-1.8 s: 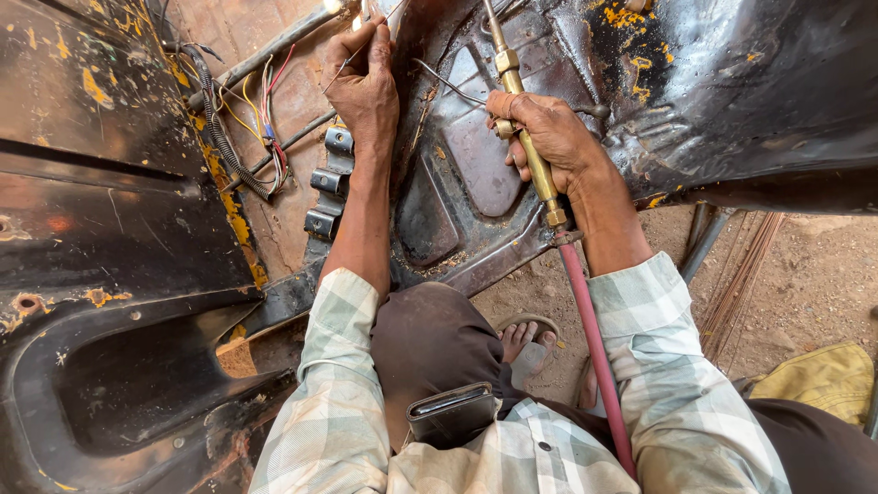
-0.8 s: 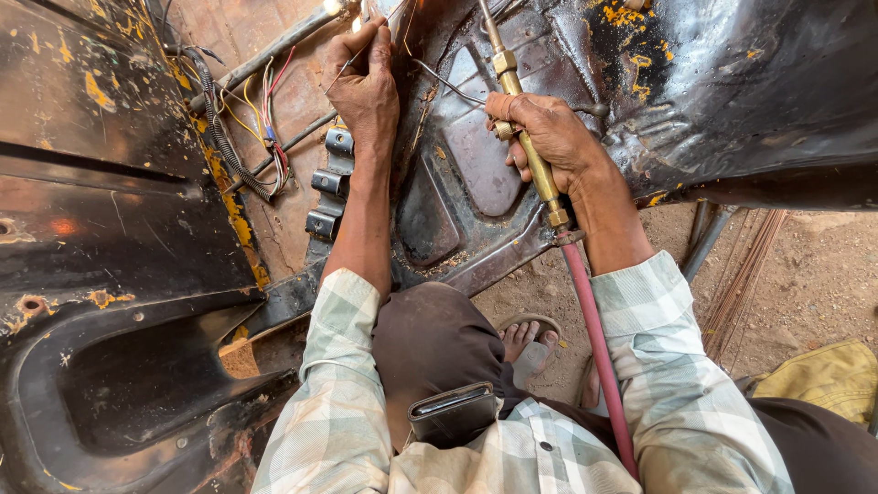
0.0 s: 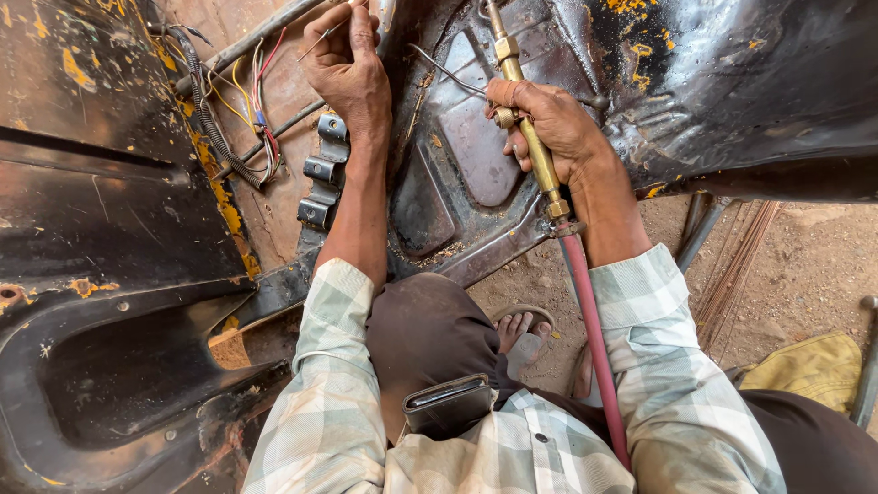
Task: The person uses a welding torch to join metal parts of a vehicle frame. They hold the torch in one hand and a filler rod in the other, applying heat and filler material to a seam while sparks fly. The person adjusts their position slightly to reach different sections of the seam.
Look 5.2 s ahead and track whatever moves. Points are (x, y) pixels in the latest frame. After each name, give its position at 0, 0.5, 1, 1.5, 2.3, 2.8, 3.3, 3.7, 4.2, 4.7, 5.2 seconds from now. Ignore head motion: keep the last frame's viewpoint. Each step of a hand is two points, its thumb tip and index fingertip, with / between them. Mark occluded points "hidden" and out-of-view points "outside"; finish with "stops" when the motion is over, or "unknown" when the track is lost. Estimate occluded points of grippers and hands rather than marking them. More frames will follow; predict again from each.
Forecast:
thin metal filler rod: (343, 22) (342, 24) (341, 19) (342, 17) (352, 19) (351, 18) (351, 21) (362, 10) stops

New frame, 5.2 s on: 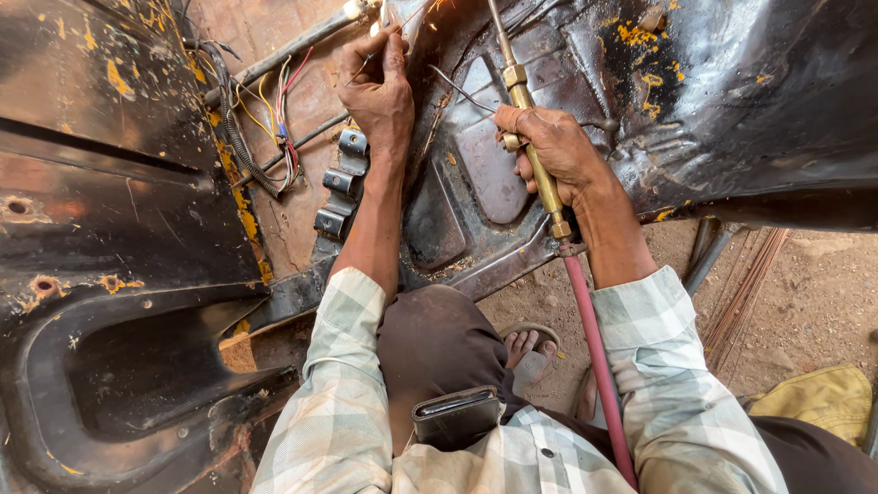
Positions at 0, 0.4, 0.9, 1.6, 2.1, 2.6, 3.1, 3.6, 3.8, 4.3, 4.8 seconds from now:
thin metal filler rod: (391, 37) (392, 35) (376, 45) (372, 47) (372, 48) (377, 44) (380, 45) (387, 40) (388, 39) (388, 42) (378, 49)

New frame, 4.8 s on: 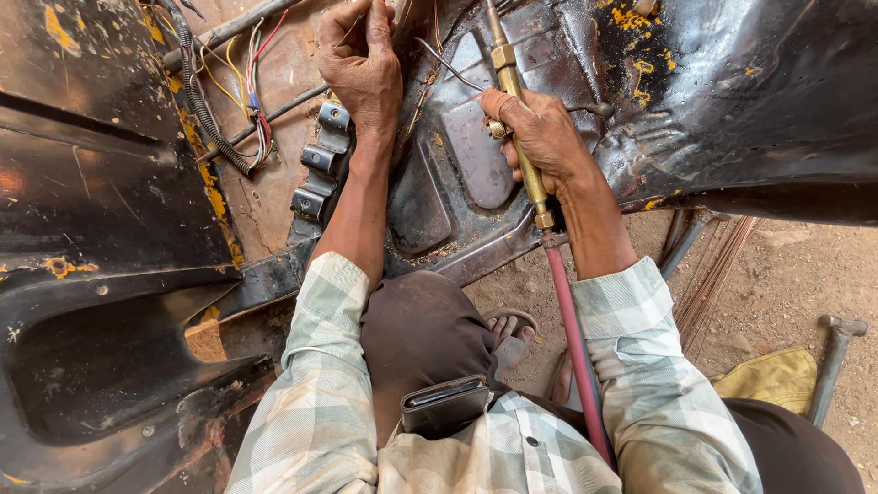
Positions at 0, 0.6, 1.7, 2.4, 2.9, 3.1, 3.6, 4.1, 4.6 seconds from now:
brass welding torch with hoses: (523, 140) (522, 140) (521, 138) (521, 137) (561, 151) (579, 152) (598, 127) (580, 90) (610, 40)
thin metal filler rod: (361, 16) (362, 16) (346, 15) (346, 19) (384, 76) (432, 59) (473, 14) outside outside
left hand: (378, 9)/(370, 3) (380, 9)/(374, 4) (363, 8)/(344, 1) (354, 10)/(346, 5) (403, 60)/(392, 54) (424, 83)/(410, 73) (456, 50)/(448, 37) outside outside
right hand: (488, 94)/(492, 122) (486, 93)/(490, 122) (485, 91)/(491, 122) (487, 91)/(494, 121) (520, 111)/(525, 93) (539, 109)/(545, 93) (587, 42)/(567, 72) (580, 8)/(570, 41) outside/(599, 2)

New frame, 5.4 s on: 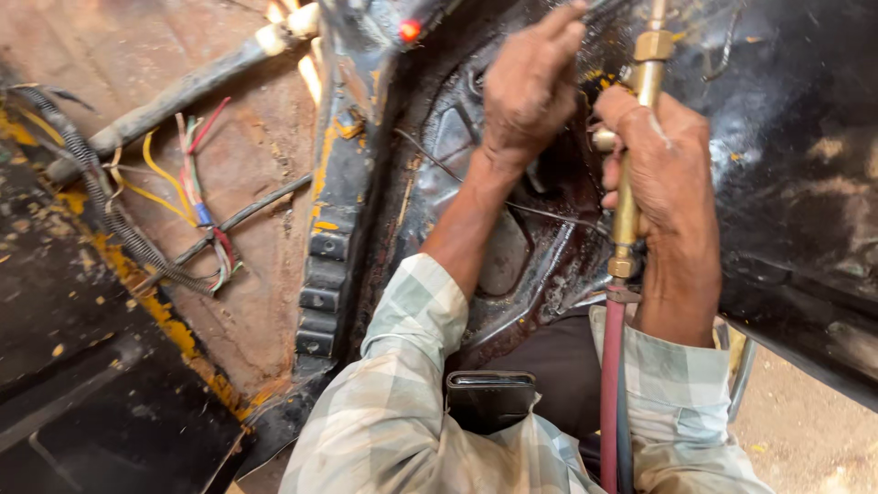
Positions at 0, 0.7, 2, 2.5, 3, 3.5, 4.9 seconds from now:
brass welding torch with hoses: (637, 158) (621, 156) (611, 146) stops
thin metal filler rod: outside (538, 9) outside stops
left hand: (569, 43)/(576, 21) (536, 34)/(539, 15) (542, 41)/(541, 16) stops
right hand: (611, 95)/(606, 115) (604, 93)/(588, 114) (590, 80)/(587, 116) (589, 79)/(586, 118) (588, 76)/(582, 113) (589, 79)/(585, 118) (587, 80)/(585, 121)

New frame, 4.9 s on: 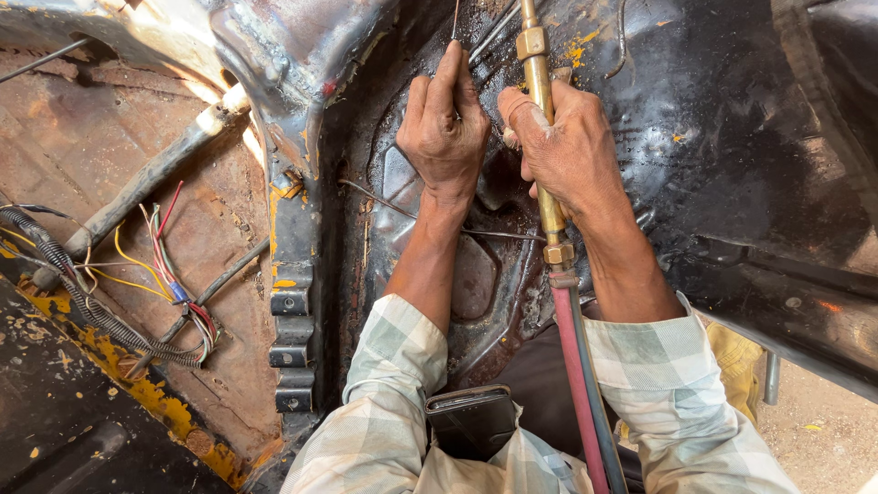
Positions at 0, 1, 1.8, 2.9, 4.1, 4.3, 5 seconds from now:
left hand: (463, 63)/(452, 43) (466, 63)/(455, 41) (467, 62)/(453, 39) (466, 61)/(455, 32) (467, 58)/(454, 38) (467, 60)/(454, 46) (455, 58)/(444, 61)

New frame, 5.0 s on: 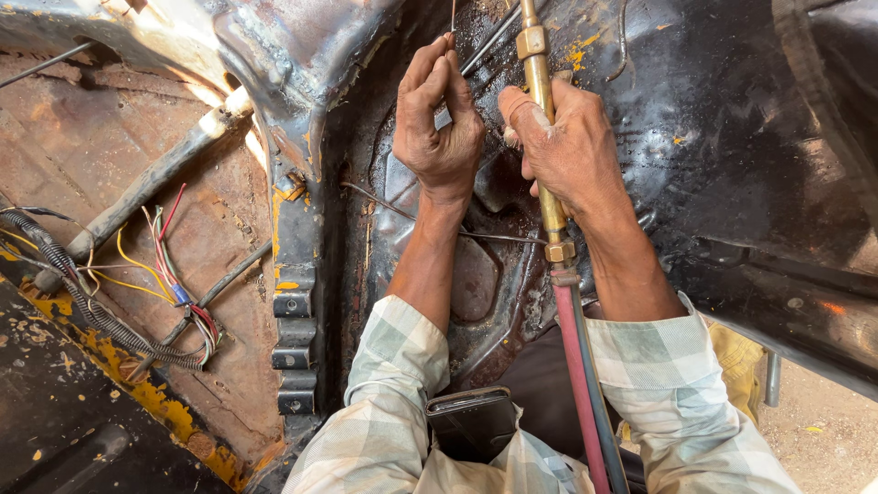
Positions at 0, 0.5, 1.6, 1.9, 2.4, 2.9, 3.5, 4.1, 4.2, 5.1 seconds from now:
left hand: (459, 61)/(448, 64) (465, 64)/(456, 64) (467, 63)/(461, 63) (467, 64)/(460, 65) (469, 66)/(464, 59) (470, 61)/(465, 58) stops

